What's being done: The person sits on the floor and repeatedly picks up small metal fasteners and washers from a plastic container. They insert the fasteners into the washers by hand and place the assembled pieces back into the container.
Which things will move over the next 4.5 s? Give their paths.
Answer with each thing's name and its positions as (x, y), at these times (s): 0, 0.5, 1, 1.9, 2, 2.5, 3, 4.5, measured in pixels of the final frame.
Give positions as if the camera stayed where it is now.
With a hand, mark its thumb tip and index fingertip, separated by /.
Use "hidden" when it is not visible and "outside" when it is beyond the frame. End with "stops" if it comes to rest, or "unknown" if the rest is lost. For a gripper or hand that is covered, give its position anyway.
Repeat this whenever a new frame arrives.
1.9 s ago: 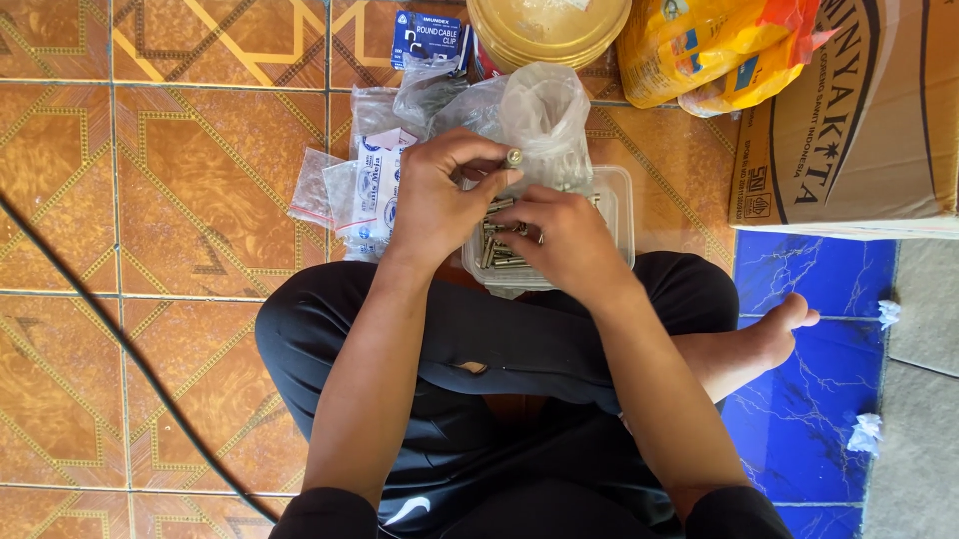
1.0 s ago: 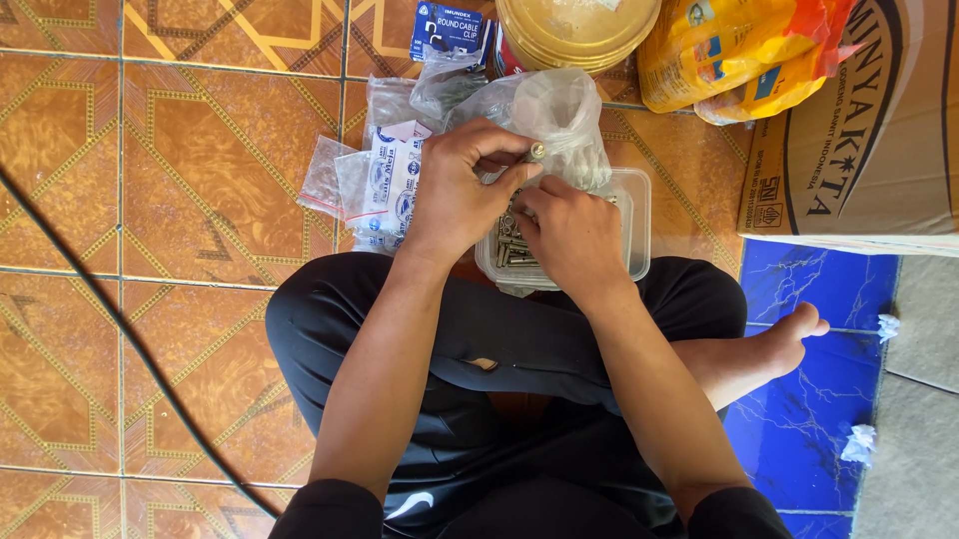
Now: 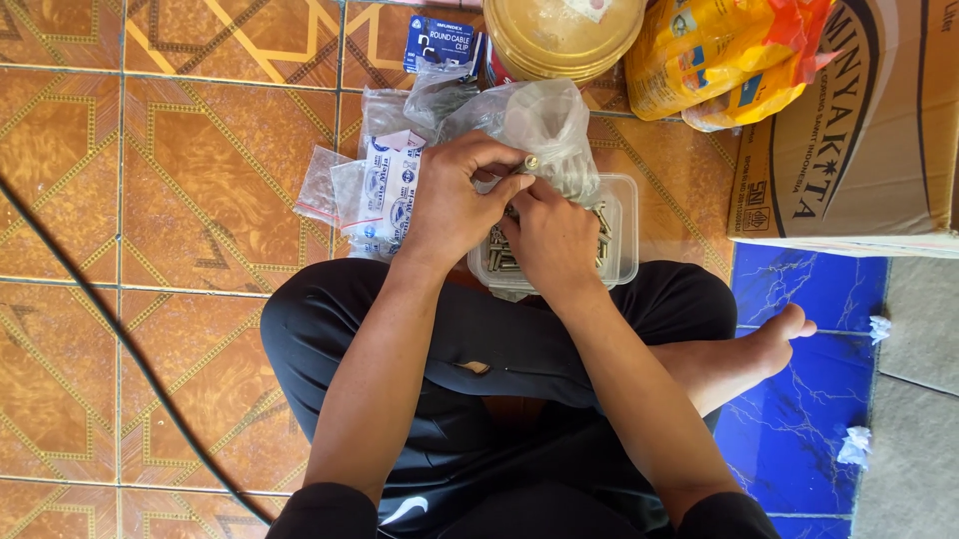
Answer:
metal bolt: (527, 163) (527, 162) (561, 185) (569, 181) (571, 180) (576, 188) (569, 179) (566, 196)
small metal washer: hidden hidden (586, 180) (582, 177) (583, 176) (581, 187) (572, 178) (572, 195)
left hand: (530, 177)/(528, 158) (529, 177)/(527, 156) (556, 198)/(561, 177) (564, 180)/(575, 165) (566, 179)/(576, 164) (571, 185)/(577, 170) (560, 179)/(567, 165) (566, 193)/(568, 185)
right hand: (512, 212)/(519, 197) (510, 211)/(506, 201) (581, 182)/(587, 166) (580, 174)/(580, 164) (580, 175)/(582, 165) (555, 196)/(594, 164) (553, 184)/(572, 158) (558, 191)/(569, 180)

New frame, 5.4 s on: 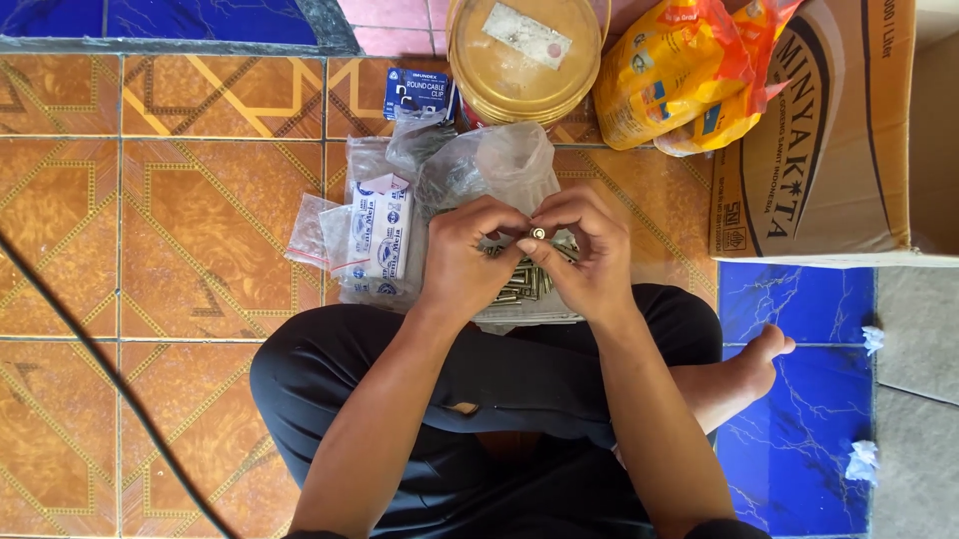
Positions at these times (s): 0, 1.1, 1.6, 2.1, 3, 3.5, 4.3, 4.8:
metal bolt: (535, 234) (594, 218) (567, 211) (565, 212) (543, 219) (531, 222) (531, 222) hidden
small metal washer: (538, 232) (606, 214) (573, 208) (572, 206) hidden hidden hidden hidden
clear open plastic bag: (511, 165) (554, 195) (539, 189) (545, 197) (523, 209) (488, 216) stops
left hand: (537, 230)/(535, 228) (554, 237)/(554, 245) (567, 265)/(562, 254) (559, 253)/(548, 252) (534, 234)/(528, 232) (485, 192)/(480, 173) (487, 229)/(489, 239) (512, 248)/(512, 237)
right hand: (516, 239)/(533, 222) (595, 212)/(604, 189) (563, 208)/(569, 189) (569, 205)/(571, 184) (592, 221)/(600, 213) (565, 277)/(570, 243) (557, 284)/(558, 262) (514, 278)/(537, 237)

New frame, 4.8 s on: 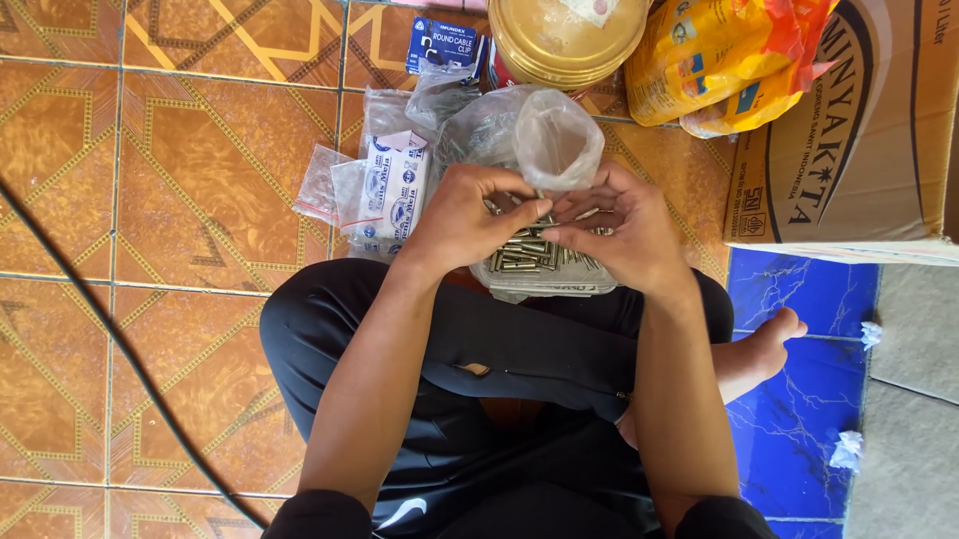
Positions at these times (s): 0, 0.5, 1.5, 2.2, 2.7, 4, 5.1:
metal bolt: (536, 196) (528, 192) (554, 203) (485, 174) (484, 173) (519, 200) (518, 185)
left hand: (544, 209)/(544, 197) (529, 203)/(528, 192) (537, 224)/(546, 189) (478, 198)/(485, 173) (488, 190)/(489, 166) (512, 216)/(526, 199) (509, 203)/(519, 185)
right hand: (543, 240)/(569, 200) (556, 244)/(558, 218) (559, 211)/(573, 170) (501, 227)/(499, 217) (501, 218)/(498, 216) (533, 198)/(537, 185) (522, 203)/(529, 194)

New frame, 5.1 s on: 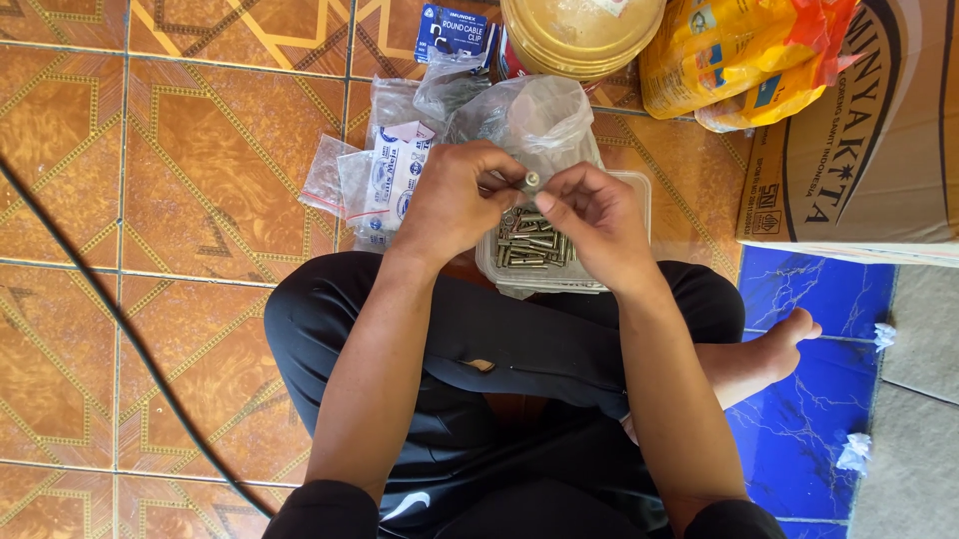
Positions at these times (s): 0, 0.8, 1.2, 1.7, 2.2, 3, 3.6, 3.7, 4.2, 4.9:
metal bolt: (527, 180) (502, 157) (504, 162) (522, 167) (534, 167) (531, 167) (548, 181) (551, 185) (562, 198) (509, 145)
small metal washer: (532, 178) (505, 155) (508, 161) (525, 166) (535, 166) (533, 166) (552, 179) (554, 185) (563, 198) (513, 143)
small metal washer: hidden hidden hidden (547, 189) (551, 191) (562, 188) (575, 195) (579, 201) (573, 209) hidden
left hand: (518, 198)/(528, 179) (502, 184)/(501, 158) (504, 187)/(504, 160) (524, 194)/(524, 171) (544, 198)/(542, 175) (536, 196)/(536, 177) (547, 202)/(551, 182) (550, 202)/(552, 181) (554, 200)/(565, 184) (517, 159)/(510, 143)
right hand: (532, 198)/(539, 188) (511, 208)/(514, 218) (518, 223)/(518, 217) (551, 185)/(556, 181) (555, 179)/(564, 171) (562, 188)/(570, 181) (578, 188)/(574, 185) (583, 189)/(579, 189) (579, 211)/(577, 209) (533, 217)/(517, 205)

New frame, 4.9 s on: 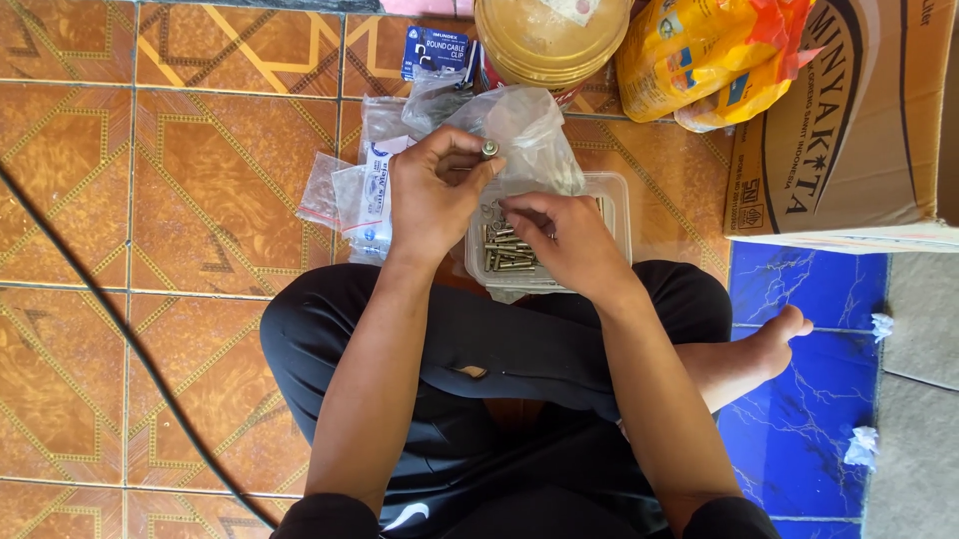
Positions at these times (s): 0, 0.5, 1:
right hand: (514, 218)/(499, 207) (502, 226)/(493, 220) (529, 231)/(523, 217)

